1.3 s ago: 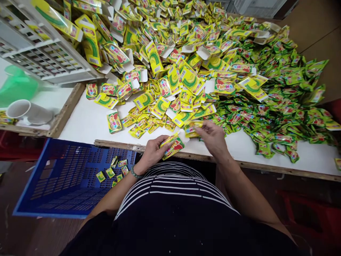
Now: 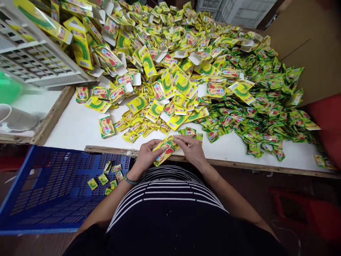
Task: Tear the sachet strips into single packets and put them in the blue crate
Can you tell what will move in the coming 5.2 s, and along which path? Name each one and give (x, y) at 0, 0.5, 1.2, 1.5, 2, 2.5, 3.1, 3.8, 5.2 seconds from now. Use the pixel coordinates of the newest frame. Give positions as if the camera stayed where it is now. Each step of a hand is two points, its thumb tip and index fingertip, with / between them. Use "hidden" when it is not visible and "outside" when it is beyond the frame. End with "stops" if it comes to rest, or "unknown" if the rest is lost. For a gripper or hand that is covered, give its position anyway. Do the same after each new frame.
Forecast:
small yellow printed carton: (165, 151) (166, 146) (162, 151) (162, 147) (160, 145) (158, 148) (158, 151) (157, 154) hidden
green sachet: (189, 133) (195, 132) (173, 138) (169, 137) hidden hidden hidden hidden hidden
left hand: (170, 147)/(166, 143) (169, 144)/(165, 141) (168, 148)/(165, 140) (165, 144)/(162, 137) (161, 139)/(156, 133) (160, 142)/(156, 134) (159, 143)/(155, 135) (158, 146)/(158, 139) unknown
right hand: (179, 138)/(176, 137) (188, 133)/(190, 131) (172, 142)/(170, 138) (171, 136)/(171, 137) (166, 137)/(164, 135) (163, 140)/(161, 131) (165, 142)/(162, 138) (164, 143)/(161, 140) (176, 133)/(165, 127)

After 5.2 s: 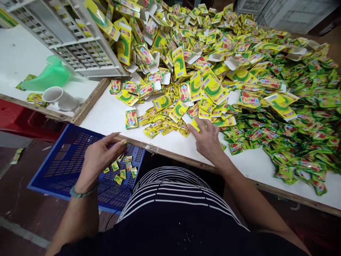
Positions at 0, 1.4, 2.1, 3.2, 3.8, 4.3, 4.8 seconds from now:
small yellow printed carton: (197, 124) (156, 138) (175, 150) (176, 149) (174, 150) (175, 148) (175, 147)
yellow sachet: hidden (180, 124) (191, 139) (187, 137) hidden hidden hidden
green sachet: hidden hidden hidden (204, 137) (189, 139) (180, 140) hidden
right hand: (196, 136)/(186, 127) (184, 124)/(182, 123) (197, 135)/(191, 138) (202, 136)/(209, 135) (186, 139)/(193, 138) (186, 140)/(183, 142) (183, 141)/(183, 135)

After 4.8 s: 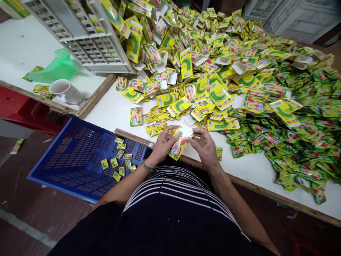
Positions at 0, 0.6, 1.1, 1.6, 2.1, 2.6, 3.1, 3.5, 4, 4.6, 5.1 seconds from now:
small yellow printed carton: (223, 124) (223, 124) (223, 124) (223, 124) (221, 124) (188, 131) (179, 136) (185, 139) (195, 143) (191, 144) (184, 143)
green sachet: (218, 153) (218, 153) (218, 153) (218, 153) (218, 153) (218, 153) (218, 153) (218, 153) (218, 153) (219, 142) (205, 138)
left hand: (183, 136)/(180, 128) (184, 141)/(175, 131) (184, 141)/(180, 133) (177, 138)/(176, 134) (163, 138)/(160, 130) (188, 139)/(188, 128) (184, 135)/(179, 132) (192, 137)/(188, 132) (201, 139)/(195, 137) (198, 141)/(191, 139) (192, 141)/(187, 139)
right hand: (187, 140)/(187, 134) (185, 140)/(182, 138) (190, 143)/(187, 140) (181, 143)/(176, 138) (226, 123)/(239, 120) (199, 132)/(199, 126) (203, 130)/(201, 126) (204, 128)/(201, 126) (213, 136)/(214, 135) (214, 143)/(216, 142) (204, 139)/(200, 136)

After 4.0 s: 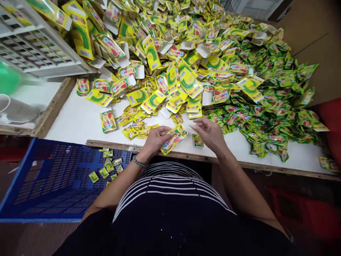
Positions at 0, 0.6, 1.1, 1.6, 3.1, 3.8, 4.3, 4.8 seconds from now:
small yellow printed carton: (174, 139) (170, 141) (163, 142) (160, 145) (156, 145) (152, 147) hidden hidden
green sachet: (198, 140) (197, 133) (182, 133) (178, 134) hidden hidden hidden hidden
yellow sachet: hidden hidden hidden hidden (173, 122) (173, 122) (176, 122) (181, 133)
left hand: (178, 134)/(174, 133) (177, 137)/(171, 135) (171, 137)/(167, 136) (168, 140)/(166, 137) (160, 135)/(152, 127) (159, 137)/(152, 129) (102, 159)/(97, 154) (170, 135)/(167, 136)
right hand: (191, 128)/(192, 126) (193, 134)/(196, 132) (182, 133)/(179, 131) (181, 133)/(175, 132) (163, 133)/(158, 133) (161, 142)/(156, 133) (173, 126)/(171, 124) (180, 135)/(182, 131)

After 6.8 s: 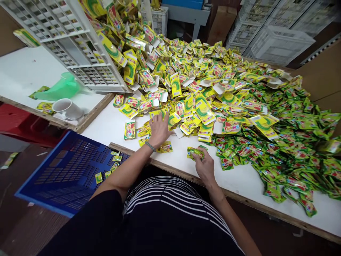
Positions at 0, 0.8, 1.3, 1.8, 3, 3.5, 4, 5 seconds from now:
small yellow printed carton: (170, 119) (186, 153) (181, 156) (187, 157) (181, 156) (182, 158) (181, 159) (181, 160)
green sachet: (199, 153) (194, 156) (194, 157) (205, 146) (195, 145) (189, 146) (186, 150) hidden
left hand: (173, 133)/(170, 115) (184, 153)/(182, 147) (184, 159)/(179, 150) (189, 158)/(183, 155) (183, 158)/(178, 153) (183, 162)/(181, 154) (184, 162)/(183, 154) (188, 159)/(183, 156)
right hand: (192, 152)/(194, 151) (185, 157)/(185, 153) (190, 158)/(193, 154) (201, 146)/(201, 142) (195, 142)/(196, 139) (185, 146)/(183, 142) (187, 148)/(187, 150) (188, 149)/(183, 146)

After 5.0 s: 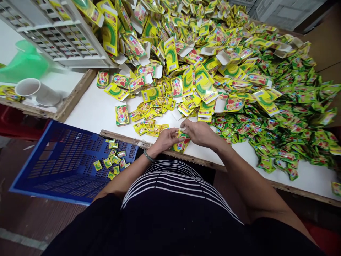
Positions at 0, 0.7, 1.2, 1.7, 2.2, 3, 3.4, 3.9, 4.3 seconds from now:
small yellow printed carton: (181, 143) (181, 141) (182, 141) (182, 141) (183, 141) (175, 135) hidden hidden hidden
green sachet: hidden hidden (204, 130) (204, 130) (204, 130) (204, 130) (194, 133) (192, 135) (195, 134)
yellow sachet: hidden hidden hidden hidden hidden hidden (167, 130) (178, 128) (182, 136)
left hand: (189, 141)/(182, 138) (188, 139)/(179, 135) (186, 139)/(181, 129) (186, 140)/(176, 129) (187, 140)/(181, 130) (176, 131)/(174, 125) (134, 128)/(131, 125) (177, 129)/(175, 127) (184, 132)/(179, 132)
right hand: (188, 131)/(182, 128) (193, 128)/(191, 121) (188, 135)/(188, 134) (186, 132)/(185, 132) (187, 132)/(186, 132) (192, 134)/(188, 128) (191, 132)/(194, 129) (189, 133)/(190, 131) (191, 130)/(195, 129)

